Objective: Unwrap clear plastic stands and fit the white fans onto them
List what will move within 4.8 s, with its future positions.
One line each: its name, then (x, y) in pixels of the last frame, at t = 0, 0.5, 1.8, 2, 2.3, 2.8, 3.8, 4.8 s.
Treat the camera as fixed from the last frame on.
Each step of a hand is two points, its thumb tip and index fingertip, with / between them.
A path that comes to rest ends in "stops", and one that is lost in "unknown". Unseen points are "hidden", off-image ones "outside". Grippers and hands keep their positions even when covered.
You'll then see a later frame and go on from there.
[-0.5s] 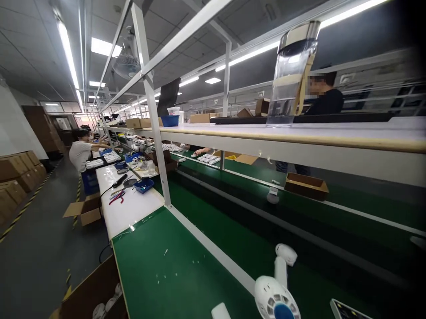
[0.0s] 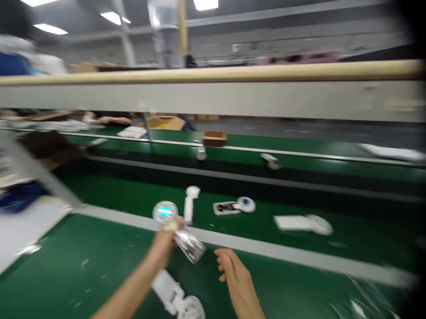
white handheld fan: (178, 230) (182, 219) (182, 219) (182, 219) hidden hidden hidden hidden
white handheld fan: (234, 206) (234, 206) (264, 256) (272, 273) (265, 287) (233, 255) (187, 209) hidden
white handheld fan: (303, 224) (303, 224) (303, 224) (303, 224) (303, 224) (303, 224) (262, 234) (284, 281)
clear plastic stand: (190, 245) hidden (180, 228) (180, 228) hidden hidden hidden hidden
clear plastic stand: hidden outside (263, 276) (270, 291) (268, 303) hidden hidden hidden
clear plastic stand: hidden hidden hidden hidden hidden outside outside (309, 310)
right hand: (232, 257)/(222, 263) outside (260, 291)/(267, 259) (271, 311)/(277, 275) (285, 308)/(278, 282) (314, 292)/(297, 297) outside/(277, 307) (303, 309)/(295, 277)

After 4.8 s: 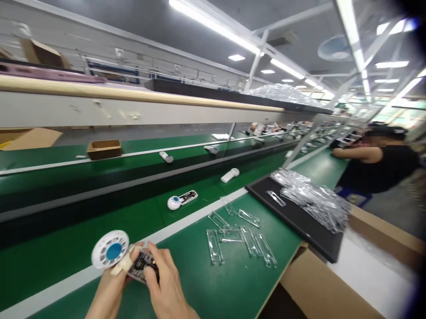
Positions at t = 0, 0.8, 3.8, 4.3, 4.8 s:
white handheld fan: (126, 259) (113, 216) outside stops
white handheld fan: (182, 199) (182, 199) hidden hidden (125, 221)
white handheld fan: (230, 175) (230, 175) hidden hidden (203, 279)
clear plastic stand: (142, 266) hidden hidden hidden outside
clear plastic stand: (214, 246) (216, 246) hidden hidden (99, 216)
left hand: (141, 247)/(142, 243) (126, 205)/(106, 207) unknown
right hand: (154, 265)/(150, 244) (229, 255)/(211, 243) unknown

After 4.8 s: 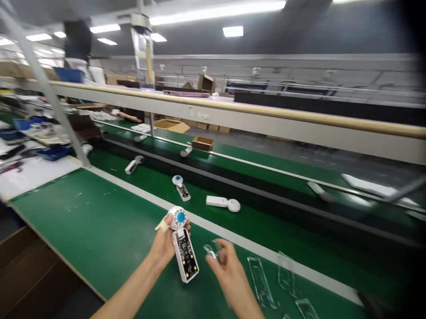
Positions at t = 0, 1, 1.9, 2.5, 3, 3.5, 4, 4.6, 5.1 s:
white handheld fan: (183, 244) (194, 222) (219, 194) stops
white handheld fan: (223, 204) (223, 204) (199, 184) (182, 211) (192, 212) (198, 211) (208, 233) (259, 248) (252, 245)
clear plastic stand: (213, 253) (203, 232) (219, 198) stops
clear plastic stand: (261, 282) (261, 282) (261, 282) hidden hidden (201, 218) (223, 243) (284, 260) (270, 268)
left hand: (176, 213)/(180, 214) (201, 218)/(200, 219) (212, 194)/(213, 188) (171, 200)/(181, 209) (181, 199)/(185, 203) (193, 203)/(197, 206) (212, 238)/(207, 233) (254, 255)/(245, 243) (242, 243)/(236, 239)
right hand: (208, 256)/(212, 243) (215, 229)/(207, 233) unknown

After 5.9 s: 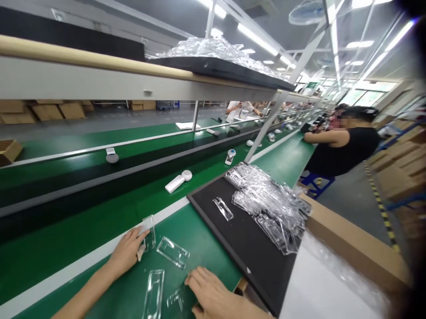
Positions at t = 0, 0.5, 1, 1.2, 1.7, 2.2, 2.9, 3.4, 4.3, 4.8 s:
white handheld fan: (178, 182) (178, 182) (176, 185) (175, 193) (125, 228) outside (64, 221) (64, 221) (64, 221) hidden
white handheld fan: (230, 157) (230, 157) (230, 157) (230, 157) (230, 157) (230, 157) (230, 157) (230, 157) (230, 157) (219, 163)
clear plastic stand: (178, 300) (193, 244) (203, 206) (181, 201) (137, 241) (96, 287) (63, 231) (63, 231) hidden hidden
clear plastic stand: (173, 253) (173, 253) (173, 253) (173, 253) (173, 253) (173, 253) (173, 254) (185, 252) (212, 236) hidden
clear plastic stand: (148, 233) (148, 233) (148, 233) (148, 233) (148, 233) (148, 233) (148, 233) (140, 278) (182, 232) hidden
left hand: (141, 246)/(149, 232) (186, 184)/(178, 173) (176, 170)/(172, 166) (165, 174)/(163, 170) (124, 222)/(132, 212) (91, 283)/(99, 269) (136, 231)/(154, 219) (139, 262)/(142, 266) (179, 226)/(176, 223) unknown

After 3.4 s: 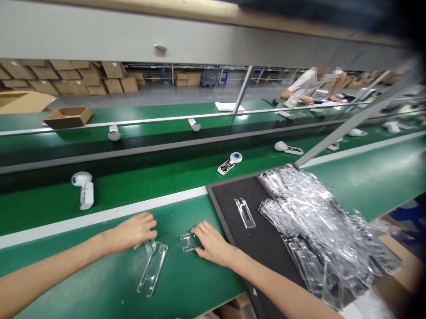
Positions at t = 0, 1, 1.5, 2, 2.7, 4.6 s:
white handheld fan: (230, 163) (230, 163) (232, 165) (234, 167) (219, 199) (197, 154)
white handheld fan: (288, 148) (288, 148) (288, 148) (288, 148) (288, 148) (259, 160)
clear plastic stand: (191, 241) (224, 240) hidden hidden (214, 208) hidden
clear plastic stand: (148, 245) (193, 224) hidden hidden (199, 229) hidden
clear plastic stand: (152, 269) (152, 269) (152, 269) (152, 269) (152, 269) (235, 195)
left hand: (148, 234)/(150, 238) (190, 216)/(189, 211) unknown
right hand: (198, 247)/(193, 235) (223, 238)/(215, 235) unknown

